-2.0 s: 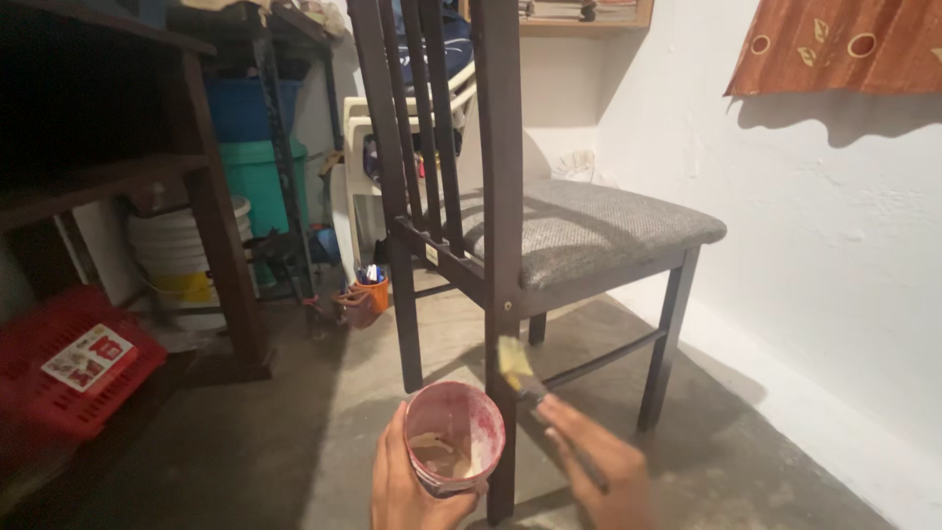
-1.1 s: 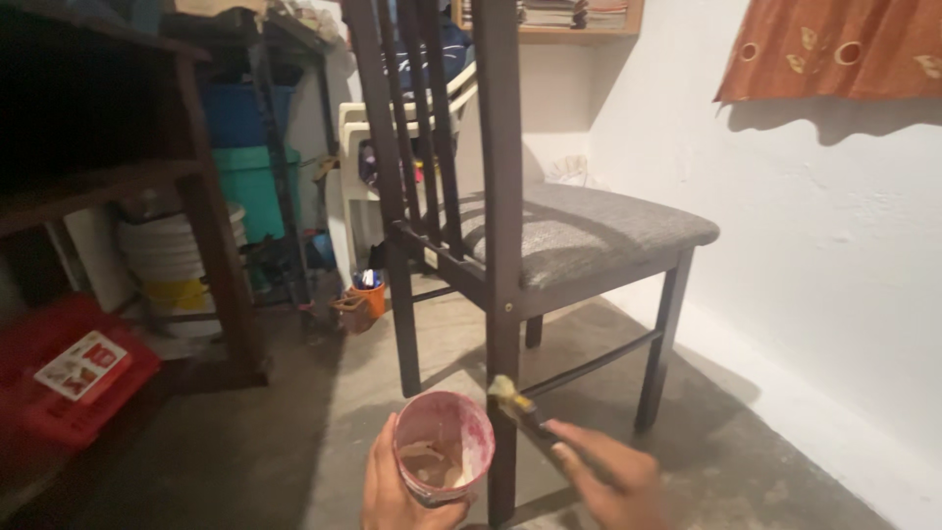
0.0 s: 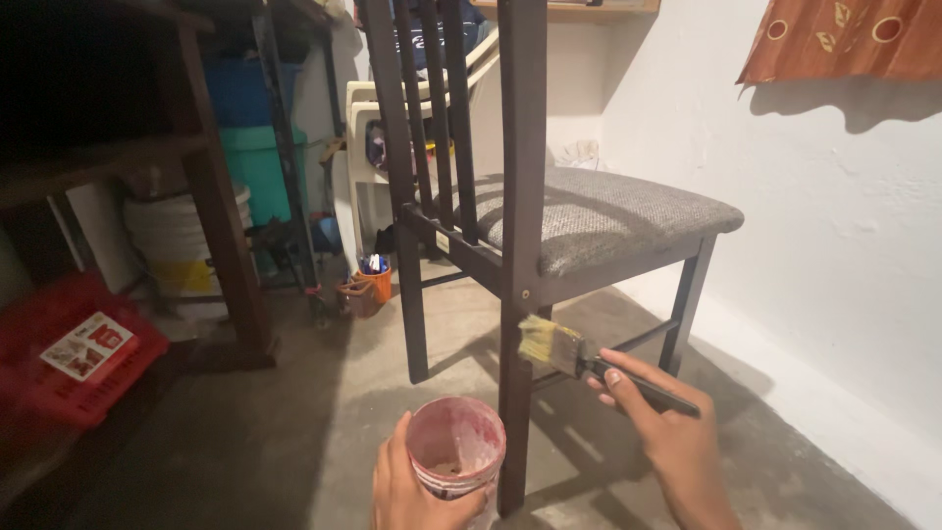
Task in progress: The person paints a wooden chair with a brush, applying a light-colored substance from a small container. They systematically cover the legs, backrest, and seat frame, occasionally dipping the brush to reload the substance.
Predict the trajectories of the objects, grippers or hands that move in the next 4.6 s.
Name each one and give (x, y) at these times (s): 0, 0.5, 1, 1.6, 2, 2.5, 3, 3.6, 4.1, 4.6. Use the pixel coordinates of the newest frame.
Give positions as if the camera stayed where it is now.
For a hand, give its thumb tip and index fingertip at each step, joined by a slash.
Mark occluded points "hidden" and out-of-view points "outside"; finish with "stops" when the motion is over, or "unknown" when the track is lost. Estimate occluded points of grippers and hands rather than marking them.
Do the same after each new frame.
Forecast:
black-handled paintbrush: (596, 368) (599, 361) (557, 401) (553, 385) (554, 397) (555, 416) (548, 420) (538, 425) (544, 433) (547, 453)
left hand: (483, 485)/(402, 407) (477, 492)/(398, 409) (485, 486)/(401, 403) (494, 480)/(415, 410) (491, 465)/(419, 416) (487, 480)/(414, 408) (476, 474)/(403, 420) (485, 482)/(413, 424) (492, 482)/(411, 418) (487, 484)/(408, 418)
right hand: (614, 371)/(603, 352) (606, 378)/(607, 351) (566, 429)/(558, 397) (564, 423)/(556, 389) (577, 429)/(562, 399) (570, 441)/(558, 408) (559, 456)/(548, 430) (563, 467)/(547, 435) (563, 465)/(551, 440) (555, 487)/(546, 463)

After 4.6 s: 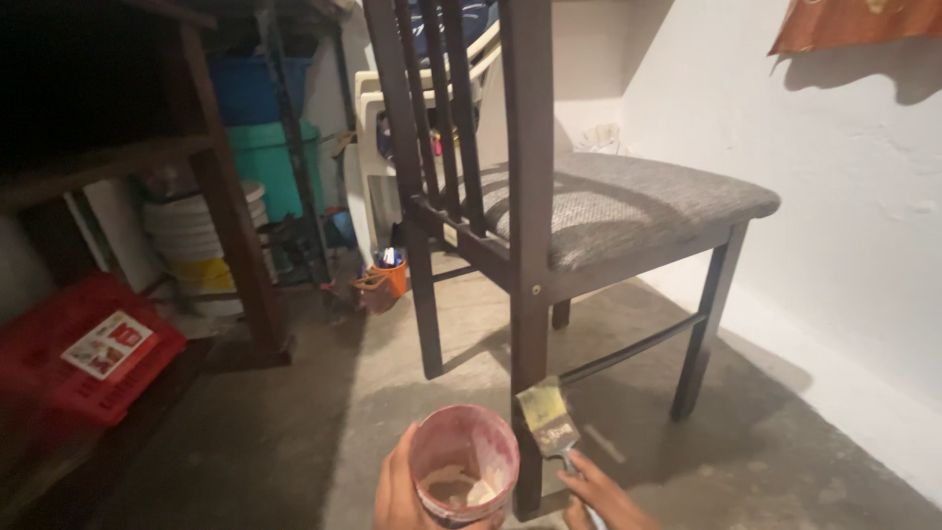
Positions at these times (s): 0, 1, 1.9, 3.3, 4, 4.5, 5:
pink-stained plastic paint container: (464, 467) (465, 468) (489, 441) (531, 258) (460, 200) (482, 144) (487, 114)
black-handled paintbrush: (564, 456) (582, 401) (616, 357) (644, 102) outside outside outside
left hand: (498, 493)/(414, 424) (456, 477)/(411, 434) (538, 478)/(442, 388) (569, 301)/(456, 158) (504, 209)/(361, 101) (520, 149)/(386, 39) (526, 124)/(394, 9)
right hand: (573, 492)/(563, 467) (591, 443)/(590, 420) (632, 373)/(627, 349) (689, 102)/(648, 92) (654, 43)/outside outside outside

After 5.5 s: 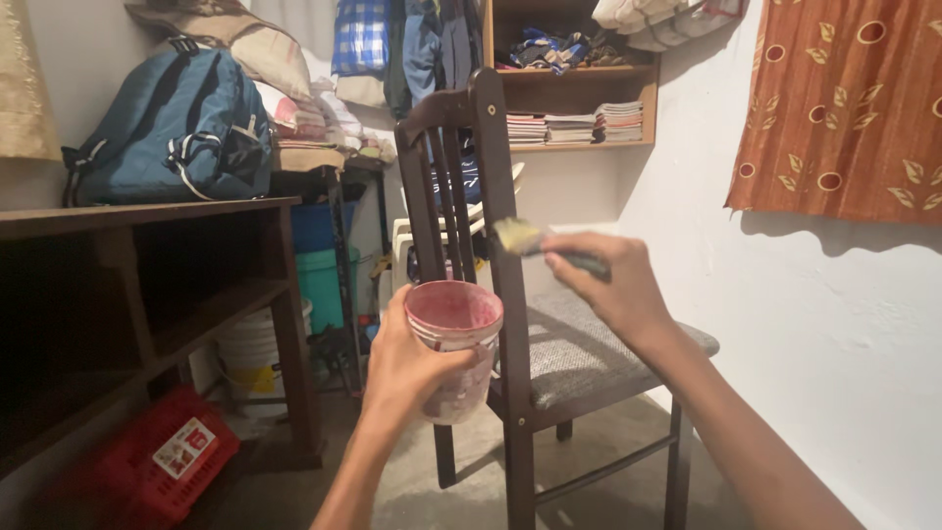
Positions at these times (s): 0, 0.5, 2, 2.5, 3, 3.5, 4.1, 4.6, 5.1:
pink-stained plastic paint container: (453, 347) (447, 335) (447, 298) (449, 298) (445, 294) (448, 306) (446, 305) (444, 302) (433, 279)
black-handled paintbrush: (549, 249) (534, 221) (530, 200) (529, 150) (531, 180) (535, 166) (532, 156) (521, 143) (531, 160)
left hand: (477, 356)/(412, 282) (465, 344)/(401, 269) (464, 306)/(411, 235) (470, 302)/(408, 228) (471, 303)/(403, 227) (473, 316)/(400, 233) (470, 318)/(399, 235) (467, 312)/(397, 231) (462, 275)/(395, 217)
right hand: (551, 265)/(543, 245) (532, 239)/(527, 217) (552, 218)/(523, 203) (557, 185)/(550, 159) (557, 201)/(549, 182) (554, 195)/(544, 174) (554, 181)/(544, 159) (556, 171)/(528, 143) (559, 173)/(535, 147)

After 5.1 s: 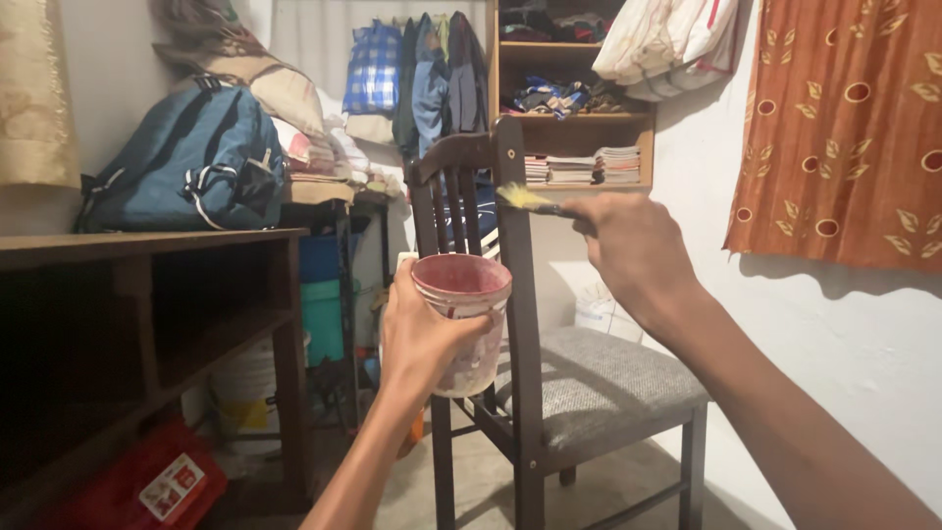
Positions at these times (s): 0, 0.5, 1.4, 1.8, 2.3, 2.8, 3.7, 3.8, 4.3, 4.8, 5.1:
pink-stained plastic paint container: (461, 321) (470, 297) (448, 229) (448, 249) (457, 266) (460, 267) (463, 276) (463, 278) (460, 282) (453, 288) (449, 281)
black-handled paintbrush: (559, 211) (558, 192) (561, 148) (569, 190) (562, 182) (569, 196) (564, 191) (560, 220) (566, 201) (567, 184) (558, 216)
left hand: (490, 317)/(425, 259) (498, 296)/(427, 229) (470, 212)/(416, 171) (472, 229)/(408, 187) (486, 249)/(423, 206) (485, 249)/(428, 207) (489, 258)/(426, 212) (490, 260)/(429, 214) (488, 262)/(420, 217) (480, 273)/(416, 233) (473, 264)/(400, 219)
right hand: (586, 223)/(563, 199) (584, 209)/(564, 188) (598, 168)/(566, 148) (608, 204)/(575, 177) (600, 209)/(571, 186) (613, 214)/(584, 187) (595, 211)/(572, 191) (596, 225)/(568, 214) (606, 223)/(577, 197) (599, 209)/(577, 190) (589, 220)/(562, 207)

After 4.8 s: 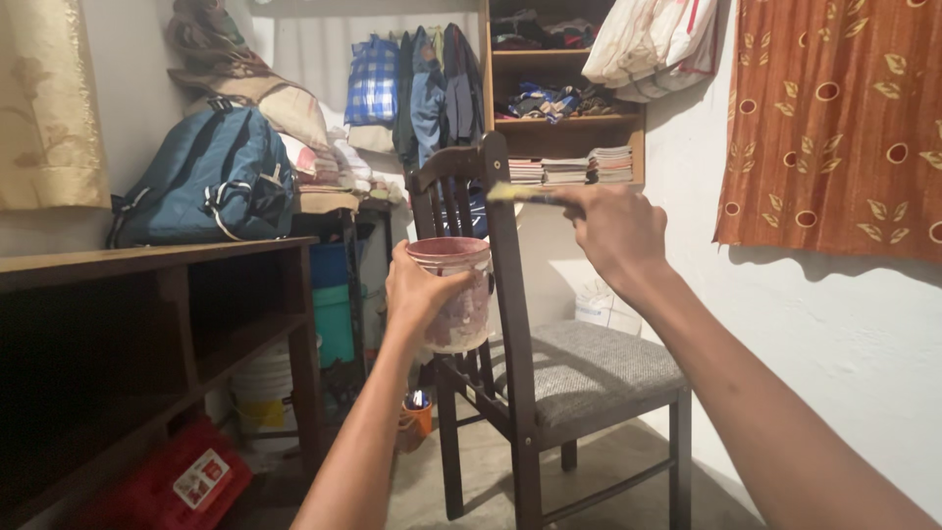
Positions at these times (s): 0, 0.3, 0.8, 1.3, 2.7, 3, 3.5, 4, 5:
pink-stained plastic paint container: (449, 293) (445, 287) (423, 263) (421, 245) (427, 232) (423, 227) (420, 229) (419, 275) (430, 246)
black-handled paintbrush: (546, 197) (540, 225) (540, 213) (548, 189) (541, 188) (539, 197) (549, 185) (544, 226) (542, 153)
left hand: (472, 279)/(414, 244) (466, 271)/(399, 232) (442, 245)/(372, 208) (442, 223)/(381, 192) (452, 208)/(378, 183) (450, 200)/(375, 178) (445, 203)/(371, 177) (444, 252)/(368, 221) (454, 222)/(385, 194)
right hand: (575, 219)/(555, 202) (568, 229)/(544, 218) (577, 225)/(551, 206) (583, 214)/(556, 195) (562, 205)/(549, 193) (566, 208)/(549, 195) (576, 201)/(563, 188) (565, 242)/(555, 228) (559, 168)/(548, 149)

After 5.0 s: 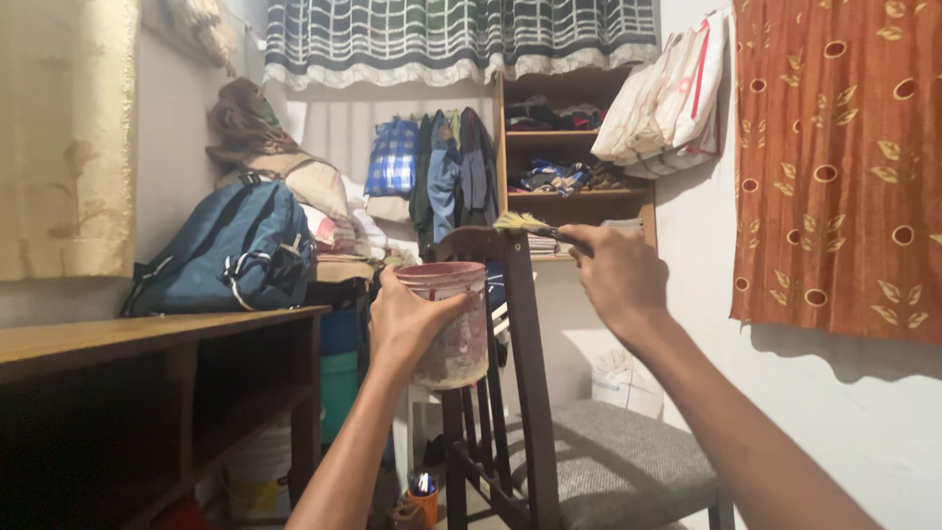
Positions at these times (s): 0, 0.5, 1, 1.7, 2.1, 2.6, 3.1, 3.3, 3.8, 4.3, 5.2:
pink-stained plastic paint container: (443, 324) (451, 324) (463, 335) (470, 345) (476, 361) (476, 372) (474, 400) (479, 403) (472, 407) (470, 419) (469, 425)
black-handled paintbrush: (555, 234) (554, 255) (567, 289) (567, 278) (577, 322) (576, 360) (588, 347) (584, 386) (584, 361) (582, 371) (573, 396)
left hand: (468, 301)/(400, 270) (474, 300)/(409, 266) (489, 310)/(424, 277) (497, 322)/(443, 291) (503, 340)/(444, 306) (504, 353)/(443, 316) (503, 381)/(443, 346) (506, 387)/(439, 346) (503, 386)/(447, 350) (497, 405)/(437, 363) (499, 411)/(443, 370)
right hand: (572, 248)/(560, 230) (581, 262)/(562, 248) (600, 305)/(581, 296) (604, 305)/(579, 289) (609, 353)/(578, 325) (619, 381)/(578, 350) (634, 387)/(600, 357) (631, 412)/(587, 375) (623, 389)/(592, 361) (621, 399)/(591, 374) (609, 419)/(578, 394)

